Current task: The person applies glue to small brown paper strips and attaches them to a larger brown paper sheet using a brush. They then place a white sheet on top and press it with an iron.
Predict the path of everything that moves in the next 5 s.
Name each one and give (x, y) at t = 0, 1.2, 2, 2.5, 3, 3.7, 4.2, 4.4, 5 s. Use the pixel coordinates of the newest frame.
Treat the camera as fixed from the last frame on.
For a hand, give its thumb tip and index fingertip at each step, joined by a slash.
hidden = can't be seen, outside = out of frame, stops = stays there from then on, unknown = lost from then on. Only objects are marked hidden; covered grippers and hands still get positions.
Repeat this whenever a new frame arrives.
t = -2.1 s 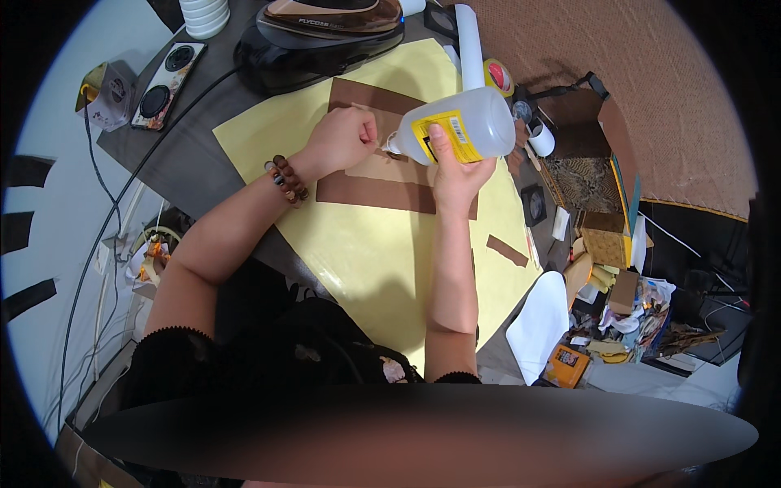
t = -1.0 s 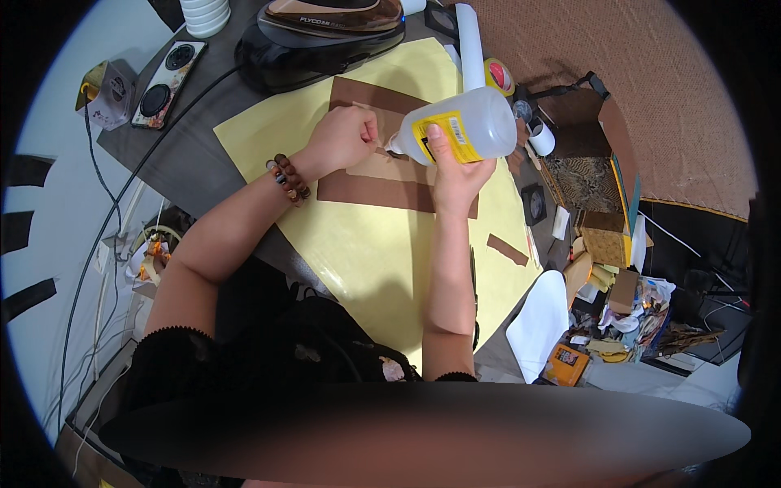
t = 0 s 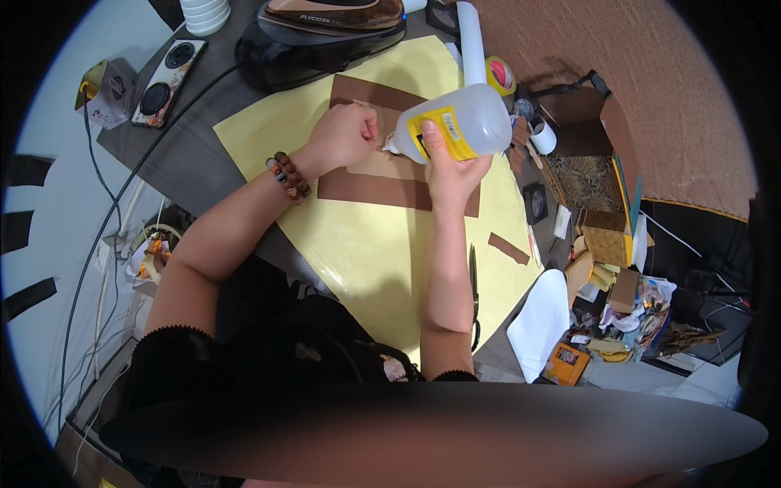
clear glue bottle with yellow label: (450, 126) (476, 141) (454, 137) (464, 23) (449, 31) stops
blue paintbrush: hidden hidden (518, 131) hidden hidden (508, 152) (451, 164) (453, 167) (433, 165)
right hand: (423, 124)/(461, 110) (454, 133)/(489, 127) (433, 156)/(476, 116) (440, 40)/(433, 28) (511, 104)/(519, 101) (516, 163)/(521, 160) (448, 161)/(447, 164) (442, 158)/(435, 158) (427, 161)/(420, 163)

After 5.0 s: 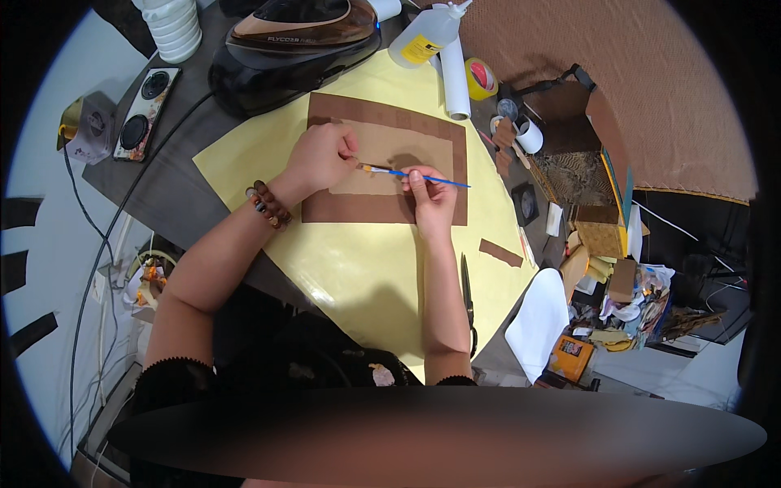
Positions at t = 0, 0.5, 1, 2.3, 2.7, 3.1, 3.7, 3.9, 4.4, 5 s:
blue paintbrush: (417, 177) (415, 176) (444, 182) (441, 185) (417, 182) (413, 180) (444, 185) (443, 186) (485, 185) (438, 298)
small narrow brown paper strip: (375, 167) (373, 167) (372, 167) (372, 168) (373, 167) (374, 165) (370, 167) (371, 166) (360, 140) (354, 157)
large brown patterned sheet with tan center: (387, 160) (387, 160) (387, 160) (387, 160) (387, 160) (387, 160) (387, 160) (387, 160) (382, 157) (349, 223)
left hand: (352, 163)/(349, 154) (350, 164)/(347, 151) (348, 162)/(346, 151) (349, 162)/(346, 150) (351, 164)/(347, 153) (351, 162)/(347, 153) (348, 160)/(343, 149) (348, 160)/(343, 149) (340, 139)/(334, 124) (324, 163)/(321, 146)
right hand: (411, 173)/(404, 175) (409, 172)/(400, 174) (433, 172)/(427, 173) (437, 175)/(430, 175) (409, 175)/(402, 176) (412, 173)/(404, 172) (430, 176)/(423, 176) (438, 178)/(432, 177) (452, 173)/(467, 179) (404, 286)/(419, 296)

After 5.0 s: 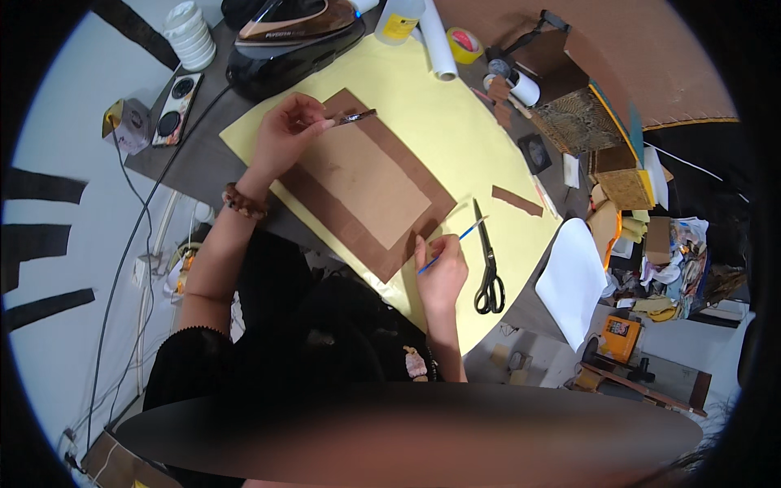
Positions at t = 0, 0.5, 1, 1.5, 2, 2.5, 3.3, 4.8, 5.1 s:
blue paintbrush: (453, 243) (412, 209) (371, 168) (362, 177) (347, 183) (345, 187) (354, 188) (410, 164) (415, 183)
small narrow brown paper strip: (353, 118) (344, 187) (331, 202) (328, 206) (325, 210) (323, 219) (325, 217) (340, 201) (342, 199)
left hand: (328, 126)/(323, 113) (323, 199)/(324, 194) (323, 211)/(321, 204) (325, 217)/(322, 211) (297, 226)/(298, 214) (324, 233)/(317, 222) (323, 233)/(323, 228) (322, 239)/(334, 213) (335, 236)/(339, 207)
right hand: (420, 236)/(435, 245) (375, 212)/(385, 215) (348, 208)/(370, 189) (342, 211)/(361, 196) (350, 207)/(355, 202) (348, 210)/(357, 207) (344, 210)/(358, 209) (379, 179)/(383, 182) (386, 191)/(390, 193)

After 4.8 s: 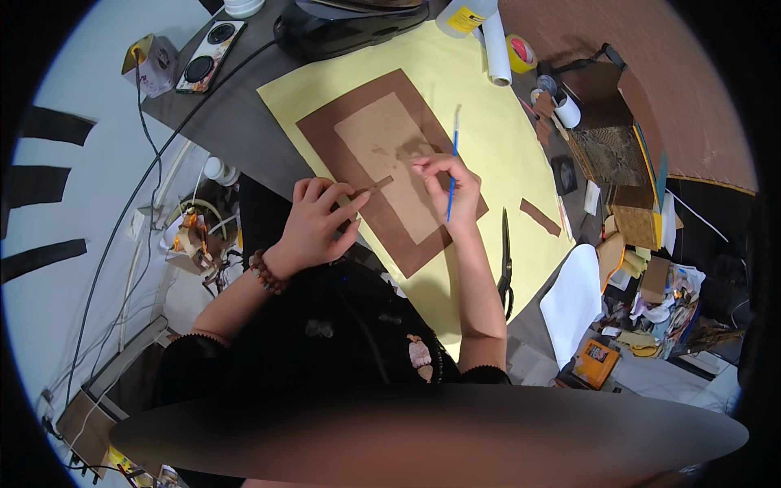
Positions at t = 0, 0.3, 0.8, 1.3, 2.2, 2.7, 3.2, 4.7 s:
blue paintbrush: (454, 162) (452, 181) (419, 181) (467, 185) (467, 180) (519, 173) (480, 147) (587, 188)
large brown patterned sheet with tan center: (392, 163) (392, 163) (392, 163) (392, 163) (392, 163) (392, 163) (396, 165) (516, 187)
left hand: (349, 221)/(368, 197) (363, 220)/(374, 191) (370, 221)/(378, 190) (330, 176)/(322, 170) (244, 160)/(243, 165) (201, 167)/(199, 166) (290, 174)/(293, 159) (513, 149)/(522, 87)
right hand: (418, 170)/(423, 174) (422, 183)/(426, 186) (399, 190)/(402, 194) (443, 178)/(440, 177) (436, 174)/(441, 174) (498, 160)/(497, 161) (458, 142)/(460, 144) (540, 187)/(552, 190)

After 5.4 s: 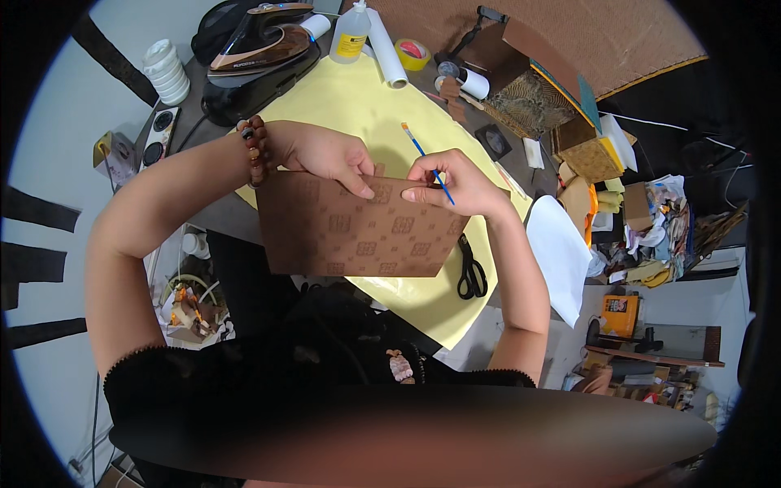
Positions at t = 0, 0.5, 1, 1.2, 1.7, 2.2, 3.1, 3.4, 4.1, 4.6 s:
blue paintbrush: (428, 162) (414, 132) (413, 133) (418, 134) (416, 136) (413, 135) (434, 130) (550, 146) (472, 210) (403, 204)
small narrow brown paper strip: (378, 170) (375, 163) (377, 164) (378, 165) (376, 168) (374, 169) (343, 231) stops
large brown patterned sheet with tan center: (362, 224) (362, 221) (361, 221) (362, 223) (361, 225) (359, 224) (361, 226) (358, 207) (341, 186) (338, 189)
left hand: (368, 199)/(364, 207) (371, 191)/(367, 199) (372, 190)/(367, 196) (373, 192)/(367, 200) (369, 193)/(366, 201) (370, 193)/(366, 201) (372, 195)/(364, 204) (359, 171)/(349, 176) (331, 242)/(349, 214) (323, 219)/(334, 208)
right hand: (406, 200)/(415, 193) (380, 162)/(404, 157) (380, 159)/(408, 156) (383, 156)/(411, 153) (380, 160)/(410, 156) (378, 160)/(409, 157) (395, 144)/(427, 148) (523, 125)/(522, 146) (446, 198)/(449, 216) (373, 210)/(385, 213)

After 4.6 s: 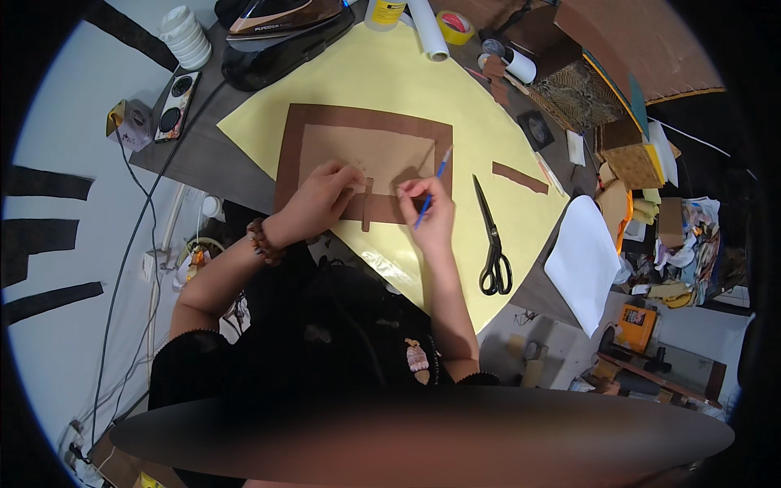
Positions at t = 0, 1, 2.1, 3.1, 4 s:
blue paintbrush: (434, 185) (405, 161) (400, 204) stops
left hand: (347, 194)/(359, 183) (355, 232)/(368, 211) (354, 202)/(369, 188) (366, 203)/(369, 183) (371, 190)/(362, 178)
right hand: (401, 189)/(414, 193) (379, 179)/(392, 178) (370, 215)/(381, 218) stops

